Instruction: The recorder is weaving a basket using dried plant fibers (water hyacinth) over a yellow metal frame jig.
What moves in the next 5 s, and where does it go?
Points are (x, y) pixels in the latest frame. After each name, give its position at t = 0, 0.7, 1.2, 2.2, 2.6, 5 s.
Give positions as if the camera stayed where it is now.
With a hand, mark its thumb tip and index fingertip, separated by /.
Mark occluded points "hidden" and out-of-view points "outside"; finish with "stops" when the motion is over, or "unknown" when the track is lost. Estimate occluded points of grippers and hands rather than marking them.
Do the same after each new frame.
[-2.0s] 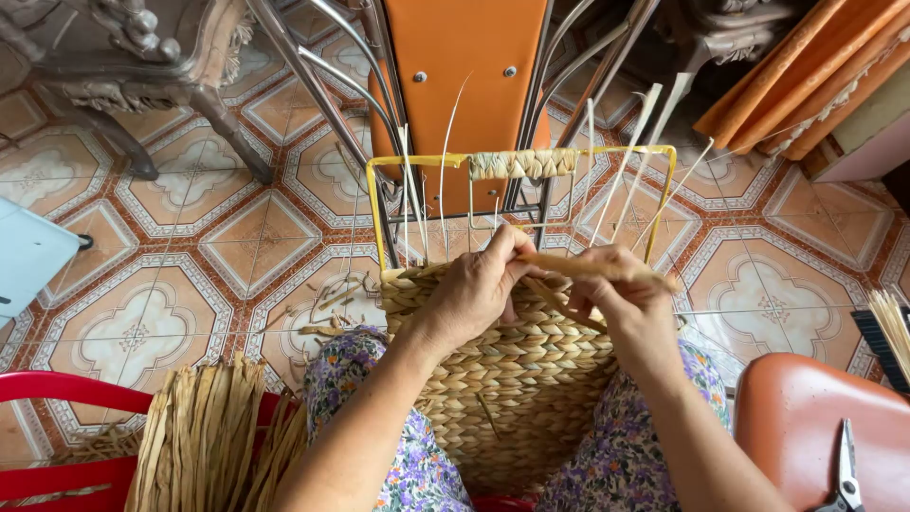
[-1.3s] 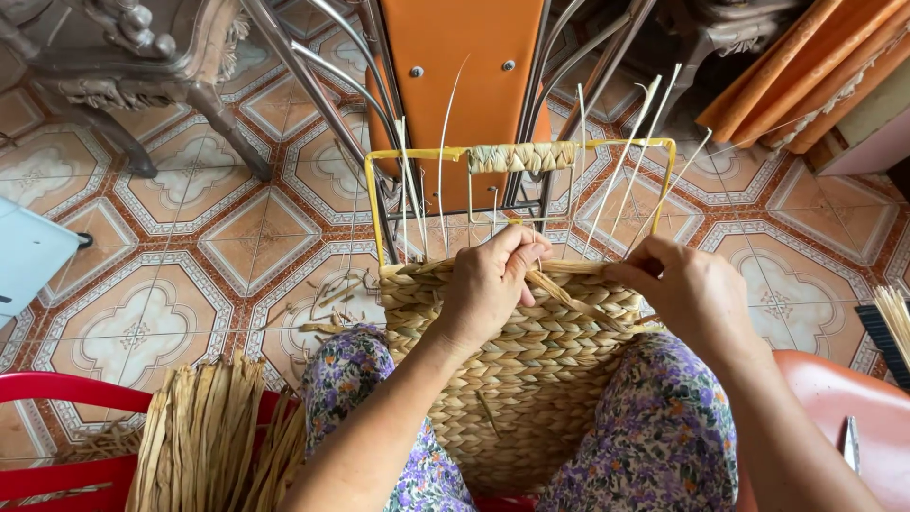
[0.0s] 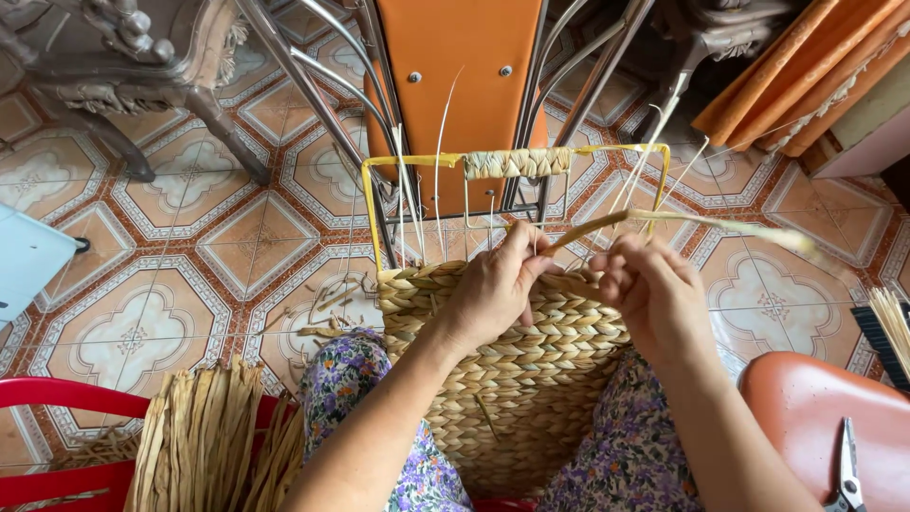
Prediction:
woven basket on yellow metal frame: (512, 338) (513, 338) (509, 338) (512, 339) (514, 336) (548, 285)
dried water hyacinth strand: (668, 216) (594, 268) (586, 289) (658, 260) (621, 271) hidden
left hand: (548, 262)/(543, 255) (558, 248)/(561, 245) (570, 251)/(563, 250) (570, 243)/(574, 259) (591, 248)/(587, 248) (290, 437)/(279, 430)
right hand: (632, 246)/(617, 247) (626, 268)/(637, 266) (617, 316)/(623, 302) (664, 271)/(647, 247) (630, 274)/(655, 270) unknown

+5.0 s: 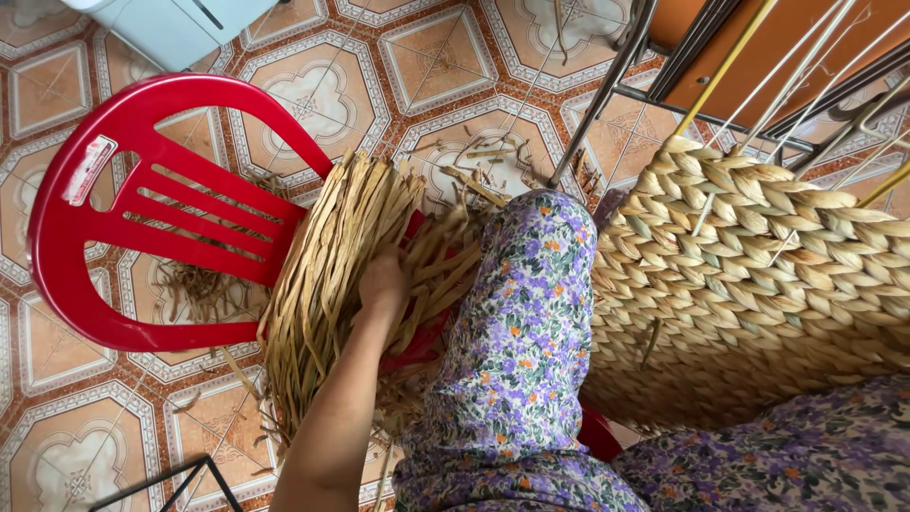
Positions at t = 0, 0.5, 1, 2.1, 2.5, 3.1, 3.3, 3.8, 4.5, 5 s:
woven basket on yellow metal frame: (754, 256) (754, 256) (754, 256) (698, 300) (699, 301) (691, 301) (682, 299) (686, 298) (677, 295) (678, 300)
dried water hyacinth strand: hidden (369, 234) (427, 196) outside outside outside outside outside outside outside
left hand: (411, 266)/(403, 255) (378, 227)/(377, 226) (422, 197)/(438, 202) outside outside outside outside outside outside outside

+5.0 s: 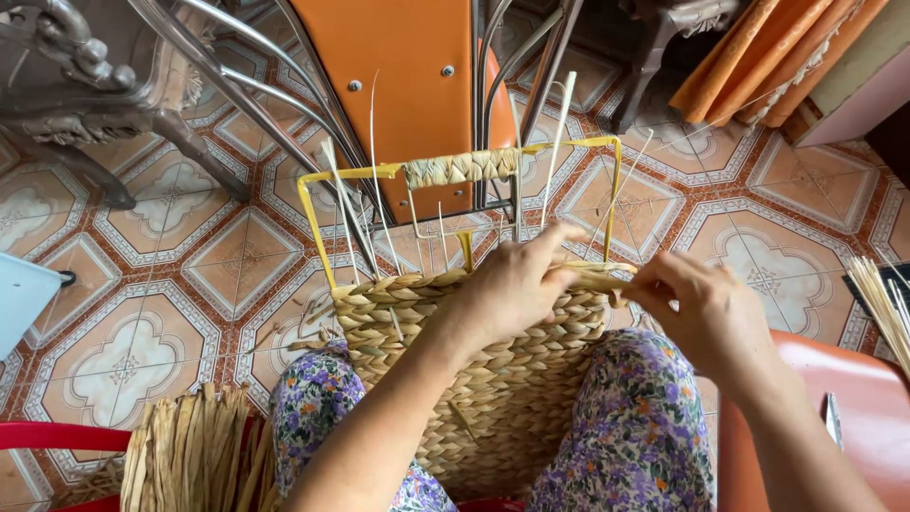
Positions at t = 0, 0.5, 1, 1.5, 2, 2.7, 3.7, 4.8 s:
dried water hyacinth strand: (614, 287) (659, 219) (666, 217) (623, 145) (629, 269) (623, 202) (607, 209) (599, 190)
left hand: (578, 278)/(580, 248) (571, 257)/(563, 247) (574, 242)/(569, 250) (591, 241)/(590, 247) (595, 241)/(589, 229) (606, 260)/(591, 263) (579, 243)/(580, 253) (608, 233)/(601, 239)
right hand: (627, 296)/(641, 285) (599, 251)/(594, 240) (661, 245)/(630, 248) (641, 265)/(637, 257) (612, 315)/(621, 297) (612, 237)/(617, 227) (617, 232)/(608, 222) (625, 280)/(622, 267)

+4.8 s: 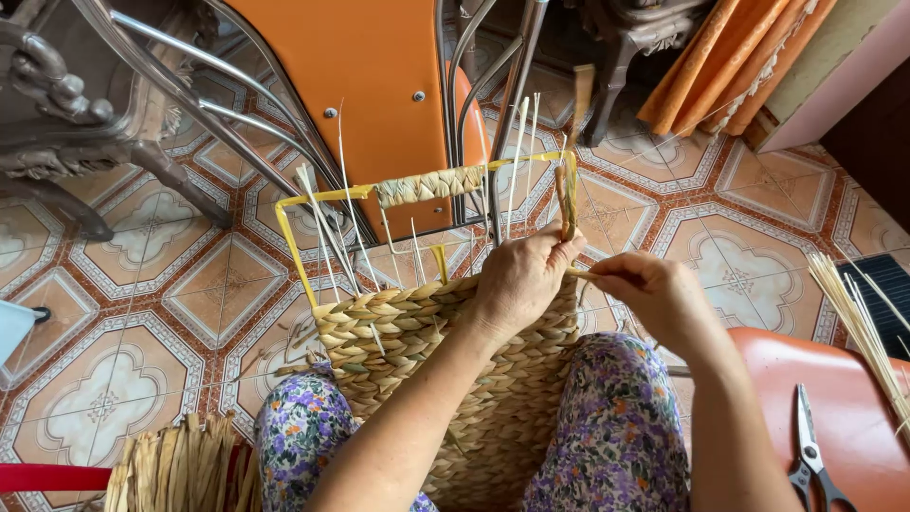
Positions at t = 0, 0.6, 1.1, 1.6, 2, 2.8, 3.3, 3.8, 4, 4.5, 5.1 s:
dried water hyacinth strand: (572, 199) (576, 195) (579, 195) (632, 224) (670, 246) (510, 347) (531, 262) (572, 247) (537, 270) (526, 344) (468, 342)
left hand: (580, 239)/(575, 246) (585, 240)/(573, 247) (586, 240)/(574, 249) (552, 244)/(559, 227) (567, 222)/(554, 224) (474, 395)/(484, 421) (528, 288)/(535, 276) (572, 256)/(556, 258) (578, 291)/(570, 275) (525, 287)/(511, 263) (455, 244)/(502, 283)
right hand: (601, 284)/(598, 271) (601, 262)/(593, 286) (602, 275)/(600, 268) (576, 250)/(571, 236) (570, 269)/(568, 235) (580, 265)/(569, 236) (574, 259)/(565, 239) (576, 244)/(570, 238) (564, 251)/(555, 243) (561, 241)/(565, 241) (550, 262)/(546, 245)

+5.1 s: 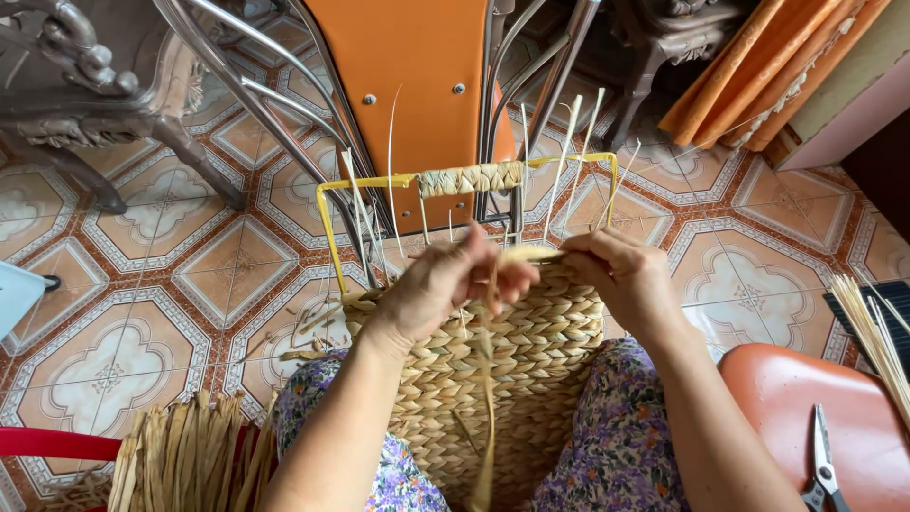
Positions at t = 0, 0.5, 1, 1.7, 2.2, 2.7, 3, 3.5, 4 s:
dried water hyacinth strand: (488, 334) (564, 343) (580, 313) (606, 294) (539, 295) (475, 283) (449, 286) (426, 303) (405, 351)
left hand: (483, 236)/(525, 277) (583, 229)/(567, 227) (574, 266)/(565, 253) (557, 281)/(588, 256) (542, 261)/(540, 212) (451, 282)/(440, 274) (436, 301)/(427, 291) (531, 276)/(522, 272) (543, 260)/(546, 239)
right hand: (571, 261)/(568, 244) (582, 242)/(579, 236) (583, 238)/(577, 235) (581, 235)/(573, 233) (558, 247)/(552, 237) (567, 250)/(569, 246) (562, 241)/(565, 243) (566, 269)/(561, 248) (559, 254)/(561, 246)

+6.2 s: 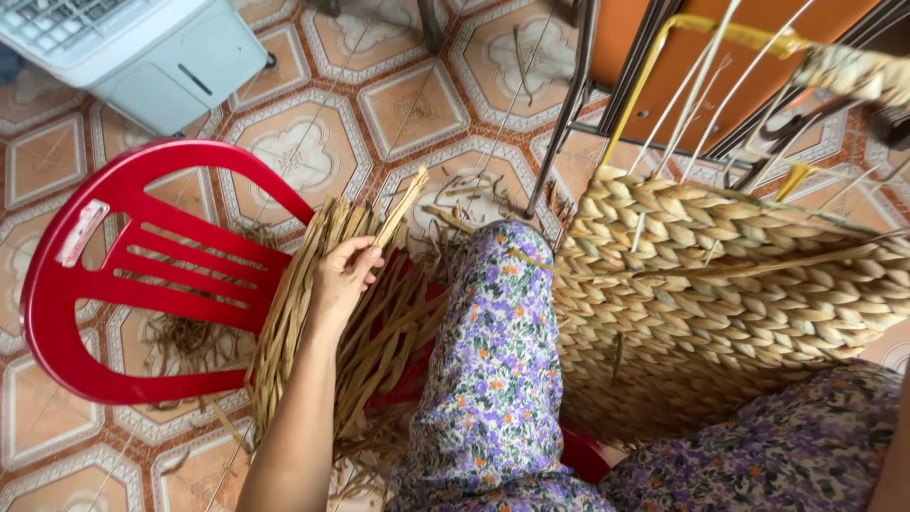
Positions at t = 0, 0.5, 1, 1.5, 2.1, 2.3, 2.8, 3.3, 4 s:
woven basket on yellow metal frame: (711, 263) (711, 263) (711, 263) (704, 317) (705, 321) (704, 324) (710, 324) (702, 322) (695, 316)
dried water hyacinth strand: (381, 239) (646, 259) (689, 256) (668, 254) (663, 243) (644, 262) (615, 260) (615, 268) (599, 268)
left hand: (375, 251)/(375, 241) (601, 259)/(644, 243) (834, 303)/(848, 276) (898, 280)/(901, 269) (872, 276)/(861, 266) (852, 317)/(887, 266) (831, 261)/(811, 259) (845, 257)/(837, 244) outside
right hand: (879, 264)/(874, 251) (802, 310)/(804, 268) outside outside (907, 330)/outside outside (878, 283)/(899, 250) (894, 262)/(907, 249) (858, 248)/(853, 242)

